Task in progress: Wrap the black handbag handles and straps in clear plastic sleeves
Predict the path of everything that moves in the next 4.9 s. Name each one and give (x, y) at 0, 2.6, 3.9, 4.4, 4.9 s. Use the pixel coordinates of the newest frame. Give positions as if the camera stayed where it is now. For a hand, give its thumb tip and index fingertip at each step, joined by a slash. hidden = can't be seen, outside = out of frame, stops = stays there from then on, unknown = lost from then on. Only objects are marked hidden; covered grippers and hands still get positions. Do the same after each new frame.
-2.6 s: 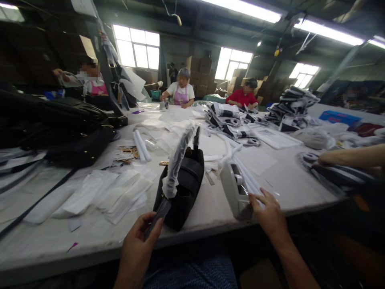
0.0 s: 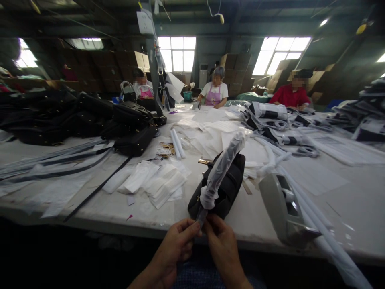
black handbag with plastic-wrapped handle: (219, 186) (215, 172) (218, 173) (195, 178) (215, 181)
coiled strap in clear plastic sleeve: hidden hidden (177, 131) (187, 165) (223, 165)
left hand: (201, 220)/(197, 234) (166, 132)/(164, 131) (167, 123)/(173, 127) (183, 148)/(187, 141) (215, 129)/(214, 124)

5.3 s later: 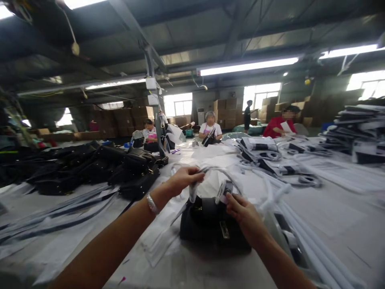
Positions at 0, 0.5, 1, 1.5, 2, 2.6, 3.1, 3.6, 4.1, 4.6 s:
black handbag with plastic-wrapped handle: (214, 223) (218, 243) (224, 248) (229, 253) (234, 249) (223, 235) (215, 233) (209, 240) (210, 244) (212, 260)
coiled strap in clear plastic sleeve: (224, 193) (216, 189) (219, 190) (223, 195) (223, 195) (204, 193) (201, 197) (199, 198) (197, 199) (209, 207)
small paper band strip: hidden hidden hidden hidden hidden hidden hidden hidden (245, 218) (226, 212)
left hand: (209, 174)/(204, 179) (220, 187)/(222, 187) (223, 189)/(216, 188) (227, 196)/(222, 195) (229, 201)/(222, 192) (210, 197)/(197, 186) (205, 202)/(194, 193) (202, 203)/(193, 194) (198, 201)/(195, 192) (210, 214)/(205, 201)
right hand: (227, 194)/(223, 197) (220, 193)/(212, 191) (226, 189)/(217, 190) (232, 190)/(222, 194) (230, 189)/(218, 195) (246, 232)/(244, 221) (243, 226)/(245, 223) unknown

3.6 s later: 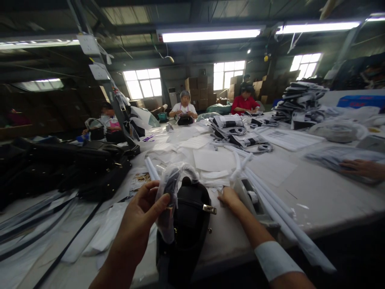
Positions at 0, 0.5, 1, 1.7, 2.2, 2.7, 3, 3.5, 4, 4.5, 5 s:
black handbag with plastic-wrapped handle: (184, 226) (186, 230) (188, 249) (178, 260) (178, 258) (182, 256) (180, 260) (182, 257) (181, 263) (182, 265) (188, 253)
coiled strap in clear plastic sleeve: (170, 187) (167, 189) (181, 195) (176, 199) (174, 204) (176, 207) (174, 207) (177, 205) (177, 205) (177, 205) (180, 200)
small paper band strip: hidden (218, 193) (201, 193) (161, 193) (175, 204) (160, 201) (164, 211) (174, 214) (171, 217) (167, 215) (170, 209)
left hand: (172, 193)/(163, 184) (168, 192)/(165, 181) (181, 203)/(177, 189) (174, 211)/(157, 185) (172, 212)/(166, 192) (173, 219)/(171, 208) (173, 218)/(170, 198) (172, 223)/(174, 206) (168, 223)/(169, 215) (165, 222)/(169, 215) (169, 234)/(172, 210)

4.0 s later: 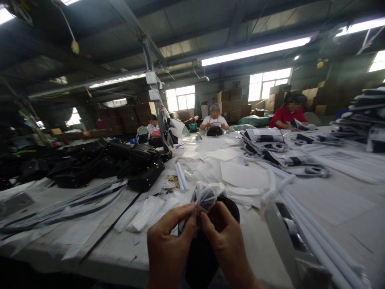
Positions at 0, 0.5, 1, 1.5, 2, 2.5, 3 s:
black handbag with plastic-wrapped handle: (203, 249) (204, 251) (209, 244) (206, 245) (213, 230) (209, 230) (210, 228)
coiled strap in clear plastic sleeve: (203, 202) (204, 202) (206, 199) (202, 204) (196, 204) stops
left hand: (196, 214)/(197, 208) (193, 213)/(197, 207) (195, 224)/(200, 204) (194, 214)/(192, 202) (197, 206)/(191, 201) stops
right hand: (199, 214)/(201, 209) (196, 212)/(198, 205) (199, 210)/(198, 203) (203, 210)/(200, 207) (279, 223)/(278, 218) (317, 244)/(311, 251) outside

